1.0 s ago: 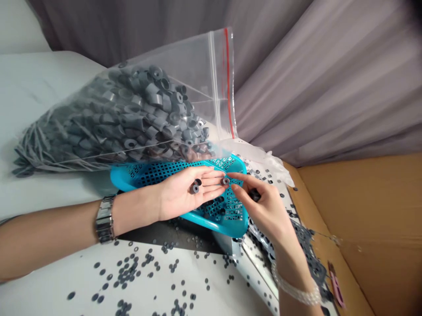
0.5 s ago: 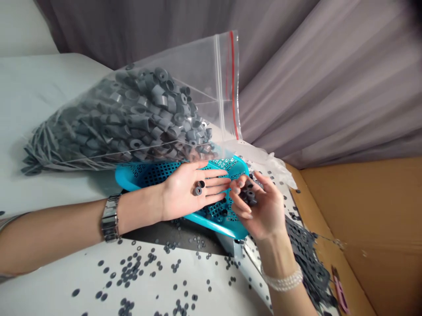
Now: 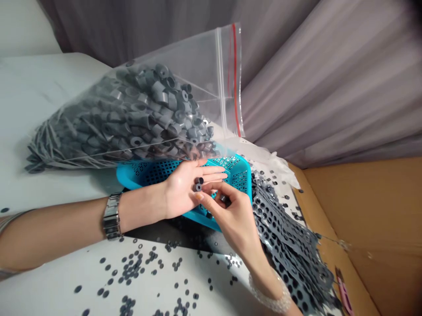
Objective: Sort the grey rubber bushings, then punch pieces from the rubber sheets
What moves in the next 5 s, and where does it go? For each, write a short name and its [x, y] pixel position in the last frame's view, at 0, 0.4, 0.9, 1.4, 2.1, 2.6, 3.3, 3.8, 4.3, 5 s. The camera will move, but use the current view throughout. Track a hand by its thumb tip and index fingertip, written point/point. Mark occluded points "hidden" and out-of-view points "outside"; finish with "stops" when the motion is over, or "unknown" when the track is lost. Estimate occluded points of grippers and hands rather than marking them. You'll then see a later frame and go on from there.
handful of grey rubber bushings: [226, 201] [233, 204] [243, 207] [229, 200] [224, 198] [250, 113] hidden hidden hidden hidden
grey rubber bushing: [197, 187] [211, 188] [238, 186] hidden hidden hidden hidden hidden hidden hidden
grey rubber bushing: [199, 181] [201, 180] [200, 181] [202, 180] [210, 183] hidden hidden hidden hidden hidden
handful of grey rubber bushings: [218, 210] [218, 210] [218, 210] [218, 210] [218, 210] [218, 210] [218, 210] [217, 198] [221, 175] [213, 194]
left hand: [209, 161]/[222, 168] [210, 162]/[225, 169] [211, 162]/[227, 170] [209, 161]/[219, 166] [213, 161]/[226, 169] [213, 158]/[226, 168] [210, 192]/[222, 193] [185, 197]/[187, 190] [186, 193]/[200, 182] [185, 181]/[185, 188]
right hand: [199, 190]/[202, 191] [215, 187]/[221, 198] [240, 182]/[239, 191] [211, 185]/[205, 183] [212, 189]/[208, 177] [255, 93]/[251, 89] [257, 130]/[242, 136] [215, 206]/[209, 200] [223, 180]/[215, 170] [215, 198]/[205, 196]

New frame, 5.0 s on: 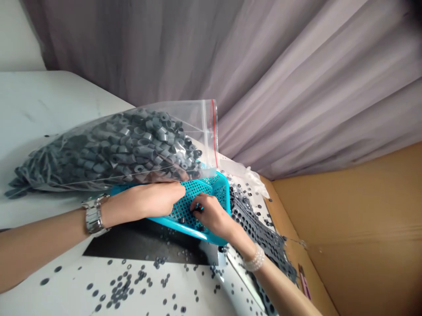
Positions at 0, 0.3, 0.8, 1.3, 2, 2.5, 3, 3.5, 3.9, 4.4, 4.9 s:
handful of grey rubber bushings: [198, 208] [203, 211] [212, 216] [212, 224] [205, 229] [188, 197] [186, 199] [197, 207] [201, 220] [200, 216] [198, 211]
left hand: [173, 198]/[172, 204] [181, 214]/[183, 218] [178, 214]/[179, 219] [231, 303]/[244, 292] [205, 206]/[218, 214] [191, 185]/[194, 179] [186, 184]/[192, 179] [195, 191]/[200, 190] [198, 194]/[213, 197] [196, 191]/[210, 196] [195, 188]/[209, 187]
right hand: [200, 212]/[191, 211] [214, 220]/[207, 218] [213, 224]/[207, 225] [218, 226]/[208, 228] [229, 200]/[228, 198] [207, 195]/[191, 195] [199, 206]/[194, 206] [210, 201]/[201, 197] [202, 207]/[197, 201] [210, 208]/[202, 197] [227, 192]/[221, 190]

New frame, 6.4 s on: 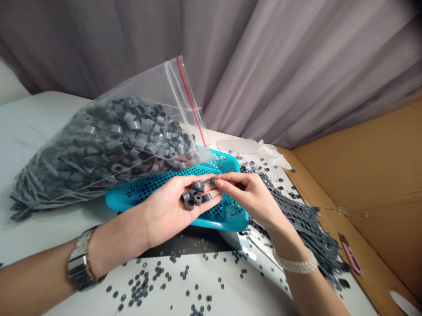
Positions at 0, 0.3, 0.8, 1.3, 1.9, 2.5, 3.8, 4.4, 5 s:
left hand: [205, 179]/[216, 172] [209, 179]/[215, 174] [205, 180]/[212, 174] [202, 177]/[210, 174] [208, 178]/[214, 167] [206, 179]/[211, 167] [200, 172]/[208, 168] [203, 171]/[213, 163] [204, 172]/[215, 164]
right hand: [217, 183]/[207, 181] [218, 176]/[217, 187] [219, 185]/[211, 179] [246, 161]/[244, 171] [212, 182]/[212, 186] [222, 188]/[210, 186] [249, 164]/[240, 170] [207, 190]/[207, 186] [219, 179]/[220, 186]

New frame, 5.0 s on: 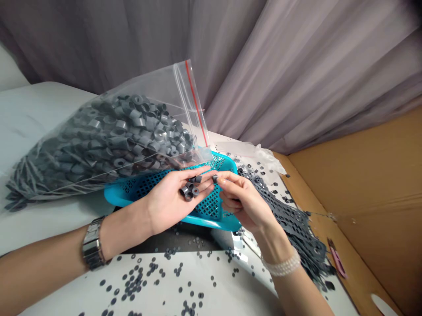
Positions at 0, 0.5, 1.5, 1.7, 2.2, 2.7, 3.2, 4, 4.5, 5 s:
handful of grey rubber bushings: [190, 189] [191, 189] [196, 195] [195, 195] [196, 197] [192, 194] [192, 194] [196, 196] [197, 203] [196, 203]
left hand: [203, 171]/[214, 165] [203, 173]/[214, 166] [207, 179]/[216, 170] [209, 180]/[219, 172] [210, 182]/[220, 173] [205, 177]/[218, 172] [198, 172]/[214, 173] [199, 175]/[208, 168] [209, 188]/[220, 180] [209, 185]/[220, 179]
right hand: [217, 180]/[218, 186] [232, 173]/[237, 183] [209, 184]/[207, 188] [212, 182]/[212, 188] [212, 191]/[210, 181] [230, 171]/[236, 184] [233, 172]/[239, 183] [207, 191]/[202, 189] [218, 180]/[215, 183] [221, 186]/[215, 176]

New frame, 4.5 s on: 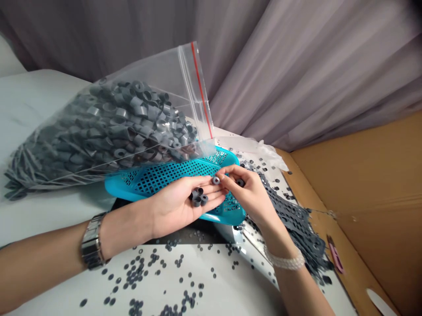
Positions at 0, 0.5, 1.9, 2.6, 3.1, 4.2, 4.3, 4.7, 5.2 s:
handful of grey rubber bushings: [198, 197] [198, 197] [195, 190] [197, 188] [194, 187] [197, 194] [197, 195] [192, 190] [194, 184]
left hand: [211, 182]/[223, 174] [211, 179]/[222, 173] [202, 165]/[217, 163] [207, 177]/[222, 167] [201, 170]/[213, 167] [204, 169]/[217, 174] [204, 169]/[217, 174] [196, 167]/[210, 169] [199, 169]/[210, 167]
right hand: [220, 174]/[218, 177] [224, 181]/[218, 170] [219, 178]/[208, 174] [215, 185]/[215, 180] [246, 169]/[235, 165] [237, 172]/[238, 178] [236, 172]/[239, 178] [238, 174]/[231, 174] [208, 183]/[208, 189]

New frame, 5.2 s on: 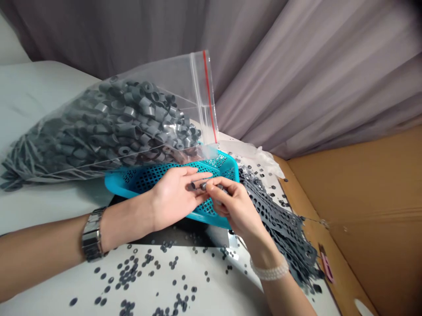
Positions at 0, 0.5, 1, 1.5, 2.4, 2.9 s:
handful of grey rubber bushings: [193, 186] [196, 187] [207, 181] [199, 185] [217, 191] [238, 162]
left hand: [199, 172]/[210, 170] [202, 171]/[216, 171] [209, 181]/[219, 169] [201, 167]/[217, 169] [219, 171]/[228, 161] [237, 197]/[246, 176]
right hand: [208, 186]/[207, 191] [223, 176]/[225, 183] [224, 175]/[225, 186] [211, 188]/[203, 184] [223, 176]/[217, 184] [249, 147]/[245, 153]

